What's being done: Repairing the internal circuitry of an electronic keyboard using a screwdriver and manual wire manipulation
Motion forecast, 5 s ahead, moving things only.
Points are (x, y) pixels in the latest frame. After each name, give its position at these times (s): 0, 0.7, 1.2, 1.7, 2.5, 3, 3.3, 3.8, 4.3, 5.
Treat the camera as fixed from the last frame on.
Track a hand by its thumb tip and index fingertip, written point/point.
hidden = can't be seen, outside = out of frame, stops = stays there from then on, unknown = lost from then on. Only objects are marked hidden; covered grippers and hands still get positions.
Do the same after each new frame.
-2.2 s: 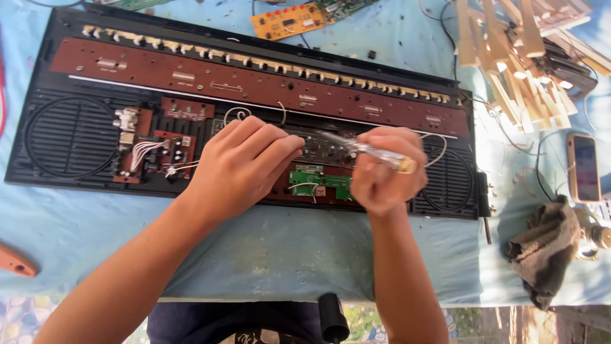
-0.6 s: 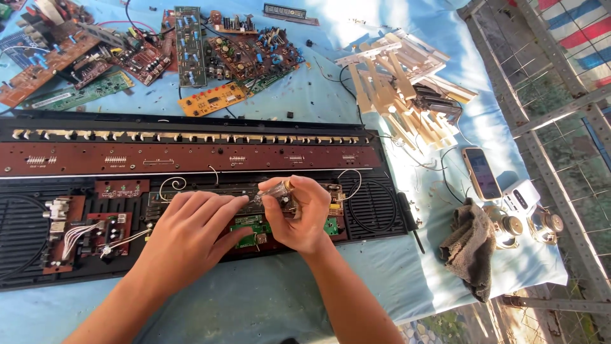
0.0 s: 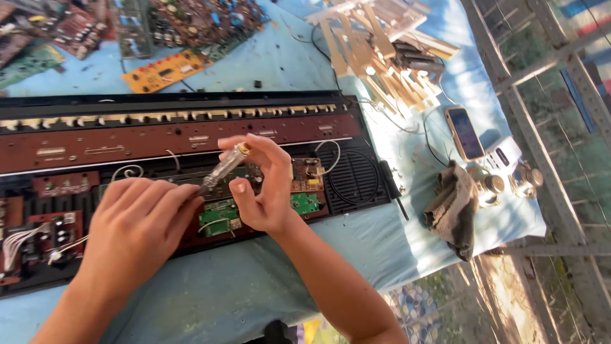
clear-handled tester screwdriver: (220, 172) (221, 173) (219, 170) (217, 170) (233, 181) (221, 190) (256, 181) (243, 159) (242, 165) (232, 179)
left hand: (201, 203)/(194, 193) (201, 199)/(192, 191) (199, 195)/(193, 187) (199, 196)/(192, 187) (203, 207)/(200, 199) (185, 205)/(187, 199) (174, 191)/(177, 184) (186, 201)/(185, 178) (184, 201)/(185, 177) (187, 205)/(183, 180)
right hand: (238, 181)/(248, 139) (495, 145)/(505, 119) (518, 171)/(522, 156) (521, 183)/(521, 179) (519, 137)/(496, 153) (269, 207)/(217, 175) (262, 190)/(257, 169) (235, 164)/(257, 140) (235, 169)/(263, 146) (237, 177)/(254, 157)

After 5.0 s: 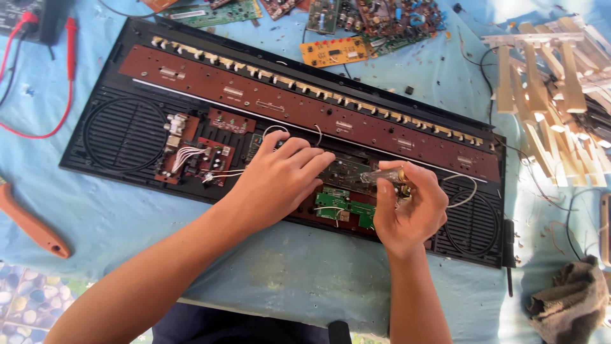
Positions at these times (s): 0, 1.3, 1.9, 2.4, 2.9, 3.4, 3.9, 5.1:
left hand: (317, 180)/(329, 157) (316, 184)/(324, 168) (317, 184)/(324, 167) (320, 186)/(324, 169) (321, 187)/(324, 170) (323, 187)/(325, 170) (318, 185)/(325, 166) (319, 181)/(325, 164)
right hand: (384, 176)/(411, 165) (380, 187)/(374, 159) (382, 184)/(397, 158) (367, 188)/(396, 177) (385, 192)/(390, 178) (382, 190)/(403, 177) (365, 186)/(407, 170) (367, 183)/(385, 172)

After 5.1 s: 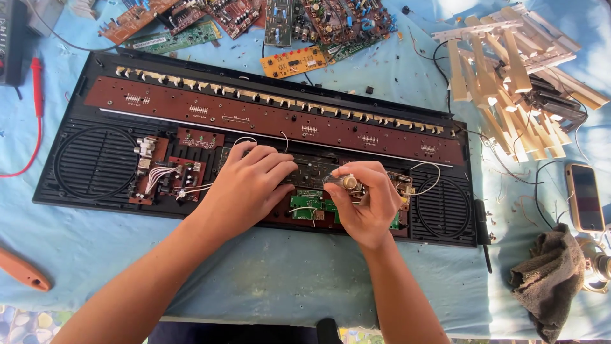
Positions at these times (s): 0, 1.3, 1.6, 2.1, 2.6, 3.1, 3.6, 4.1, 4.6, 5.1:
clear-handled tester screwdriver: (340, 181) (337, 180) (338, 180) (344, 177) (348, 178) (362, 172) (333, 183) (326, 189) (319, 199) (325, 194)
right hand: (329, 179)/(344, 167) (333, 181)/(346, 169) (335, 181)/(345, 168) (354, 184)/(351, 164) (351, 178)/(373, 163) (368, 172)/(382, 153) (329, 182)/(358, 172) (316, 189)/(340, 182) (298, 192)/(302, 190) (305, 189)/(310, 188)

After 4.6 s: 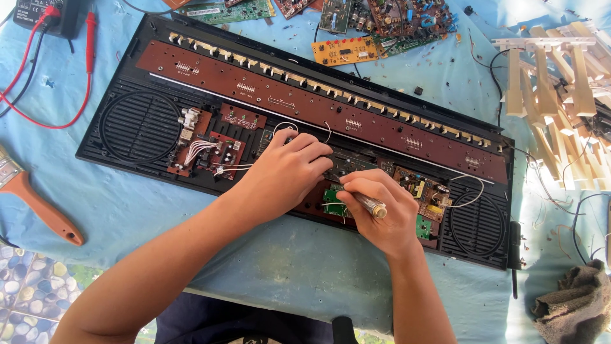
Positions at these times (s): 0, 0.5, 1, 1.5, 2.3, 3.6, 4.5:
clear-handled tester screwdriver: (360, 197) (368, 193) (373, 191) (379, 186) (379, 186) (389, 173) (384, 180)
right hand: (339, 187)/(344, 185) (348, 184)/(352, 185) (354, 179)/(359, 179) (361, 175)/(370, 177) (370, 177)/(373, 174) (402, 172)/(410, 173) (383, 184)/(389, 178)

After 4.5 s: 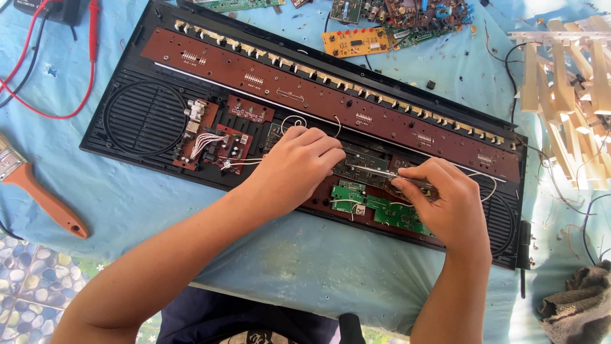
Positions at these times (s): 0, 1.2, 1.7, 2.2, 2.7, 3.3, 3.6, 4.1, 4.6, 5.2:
clear-handled tester screwdriver: (396, 176) (394, 179) (395, 178) (395, 176) (396, 175) (395, 174) (396, 176) (395, 174) (408, 172) (397, 177)
right hand: (394, 180)/(401, 174) (394, 186)/(400, 179) (395, 185)/(400, 180) (394, 181)/(399, 175) (396, 181)/(403, 174) (395, 179)/(399, 174) (393, 179)/(399, 175) (394, 176)/(399, 172) (402, 172)/(414, 173) (392, 171)/(387, 166)

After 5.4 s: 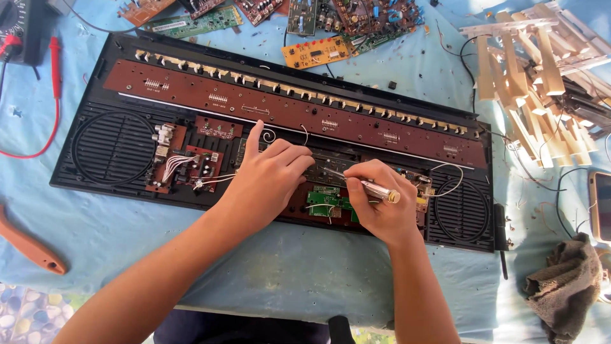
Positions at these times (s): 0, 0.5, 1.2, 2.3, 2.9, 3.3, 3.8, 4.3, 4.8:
clear-handled tester screwdriver: (362, 184) (347, 189) (350, 191) (360, 185) (369, 173) (368, 177) stops
right hand: (351, 174)/(347, 174) (332, 178)/(334, 181) (331, 177)/(335, 183) (344, 171)/(343, 177) (357, 174)/(360, 168) (360, 179)/(366, 168) (364, 176)/(362, 168) (364, 177)/(363, 174) (360, 182)/(364, 174)

